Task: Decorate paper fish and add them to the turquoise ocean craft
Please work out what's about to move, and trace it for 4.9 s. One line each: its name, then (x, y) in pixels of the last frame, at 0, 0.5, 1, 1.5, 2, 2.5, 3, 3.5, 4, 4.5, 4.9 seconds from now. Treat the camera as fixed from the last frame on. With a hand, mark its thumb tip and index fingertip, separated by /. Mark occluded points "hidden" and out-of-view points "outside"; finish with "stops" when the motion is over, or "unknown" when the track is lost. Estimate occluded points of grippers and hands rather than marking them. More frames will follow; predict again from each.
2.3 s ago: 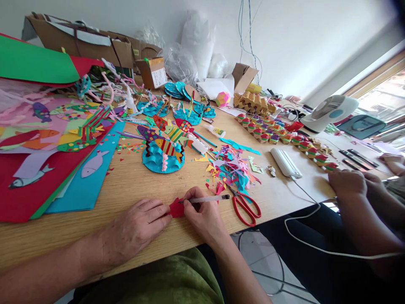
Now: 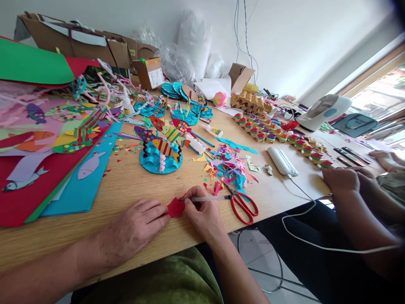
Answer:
left hand: (160, 224)/(171, 219) (160, 224)/(171, 220) (160, 223)/(171, 219) (160, 223)/(171, 220) (161, 223)/(171, 220) (161, 223)/(171, 220) (161, 223)/(171, 220) (162, 223)/(171, 220) (162, 224)/(172, 220) (168, 218)/(179, 211) (167, 212)/(180, 209)

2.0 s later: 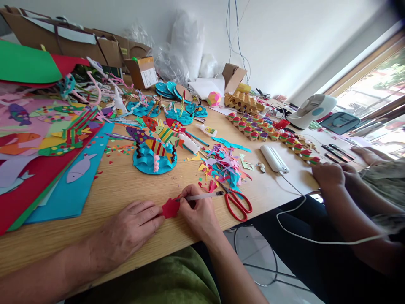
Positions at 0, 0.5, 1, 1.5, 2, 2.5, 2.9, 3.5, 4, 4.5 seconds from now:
clear pen with black cap: (200, 197) (200, 196) (201, 197) (201, 196) (201, 195) (201, 196) (202, 196) (203, 197) (203, 196) (210, 205)
red paper fish cutout: (170, 209) (170, 208) (170, 208) (171, 208) (170, 208) (174, 204) stops
left hand: (155, 225)/(166, 221) (155, 225)/(166, 221) (155, 224)/(166, 221) (155, 225)/(166, 220) (156, 225)/(166, 220) (163, 219)/(174, 212) (162, 213)/(175, 209) stops
right hand: (183, 200)/(182, 202) (183, 199)/(181, 200) (184, 200)/(183, 200) (185, 199)/(183, 201) (185, 198)/(183, 199) (185, 197)/(184, 198) (186, 199)/(185, 200) (185, 199)/(184, 200) (186, 198)/(185, 199) (190, 196)/(188, 197)

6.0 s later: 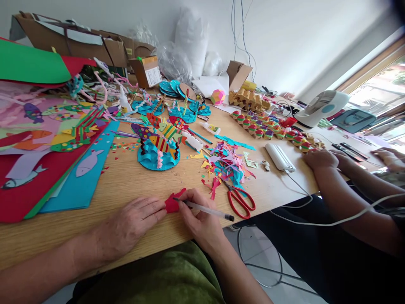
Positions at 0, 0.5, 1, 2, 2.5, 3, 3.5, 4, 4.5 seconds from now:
clear pen with black cap: (204, 209) (196, 209) (195, 210) (199, 211) (197, 213) stops
right hand: (181, 202)/(178, 204) (176, 207)/(172, 209) (175, 207)/(171, 209) (177, 208)/(174, 210) stops

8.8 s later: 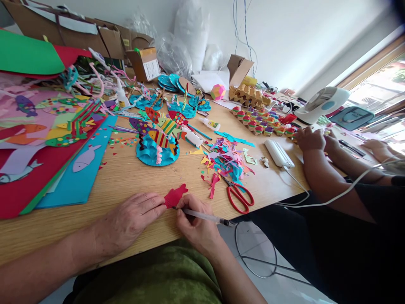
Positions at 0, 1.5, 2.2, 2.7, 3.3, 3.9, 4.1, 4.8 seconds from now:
clear pen with black cap: (201, 215) (203, 211) (207, 208) (205, 208) (204, 209) (204, 209) (209, 204) (206, 205)
left hand: (147, 212)/(166, 207) (148, 212)/(168, 208) (147, 212)/(169, 209) (147, 212)/(171, 209) (152, 213)/(172, 208) (153, 213)/(171, 209) (154, 212)/(174, 208) (162, 212)/(175, 209)
right hand: (181, 212)/(178, 213) (182, 208)/(179, 211) (185, 208)/(183, 209) (185, 209)/(182, 210) (184, 207)/(181, 210) (185, 207)/(183, 209) stops

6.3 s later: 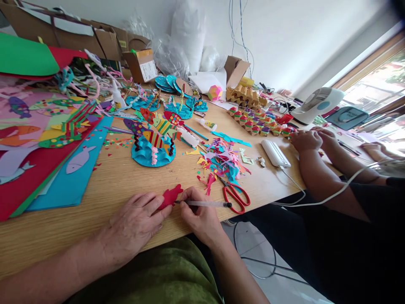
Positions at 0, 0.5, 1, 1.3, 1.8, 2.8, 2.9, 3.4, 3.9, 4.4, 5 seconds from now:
clear pen with black cap: (203, 203) (201, 205) (201, 204) (201, 204) (202, 199) (201, 199) (201, 199) (203, 198) (201, 198) (201, 198) (207, 195)
right hand: (182, 204)/(180, 204) (181, 205)/(179, 205) (181, 202)/(179, 204) (181, 203)/(181, 206) (183, 200)/(181, 201) (182, 199)/(181, 201) (183, 200)/(182, 201) (183, 199)/(182, 199) (183, 199)/(181, 200) (183, 199)/(183, 200) (186, 197)/(186, 197)

